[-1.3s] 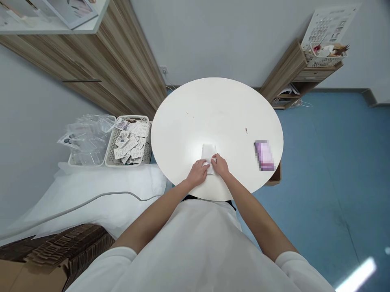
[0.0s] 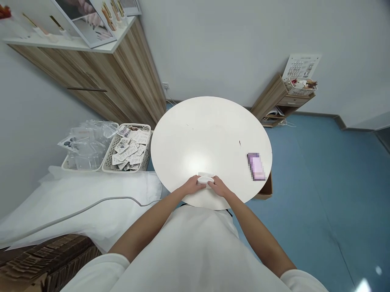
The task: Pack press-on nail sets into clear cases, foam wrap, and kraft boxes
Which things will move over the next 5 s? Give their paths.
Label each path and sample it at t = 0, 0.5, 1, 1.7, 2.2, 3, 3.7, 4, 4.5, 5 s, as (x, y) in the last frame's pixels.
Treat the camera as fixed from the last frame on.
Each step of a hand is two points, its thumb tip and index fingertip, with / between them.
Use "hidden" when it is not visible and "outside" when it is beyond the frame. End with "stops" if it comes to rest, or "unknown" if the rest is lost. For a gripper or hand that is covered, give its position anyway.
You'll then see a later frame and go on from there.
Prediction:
white foam-wrapped nail case: (206, 180) (207, 178) (206, 177) (206, 176) (181, 160) (167, 148) stops
left hand: (206, 186)/(203, 184) (201, 180)/(199, 174) (200, 177)/(201, 173) (199, 176)/(197, 176) (176, 165)/(175, 162) (162, 154)/(162, 151) (163, 160)/(157, 153) (168, 170)/(165, 164) (191, 193)/(188, 187) (111, 257)/(107, 250)
right hand: (209, 182)/(210, 186) (213, 180)/(216, 172) (211, 180)/(209, 175) (212, 179)/(213, 177) (187, 165)/(187, 162) (173, 155)/(173, 151) (178, 163)/(181, 154) (197, 172)/(199, 165) (208, 189)/(205, 184) (157, 217)/(152, 214)

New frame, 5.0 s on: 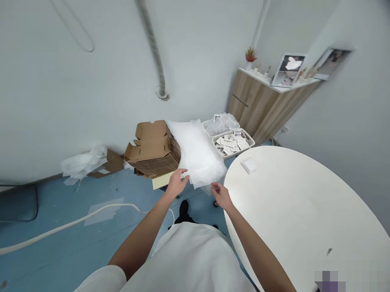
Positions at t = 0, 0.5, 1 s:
left hand: (188, 176)/(188, 171) (152, 161)/(151, 156) (152, 159)/(154, 158)
right hand: (213, 190)/(211, 185) (162, 163)/(163, 153) (164, 154)/(168, 149)

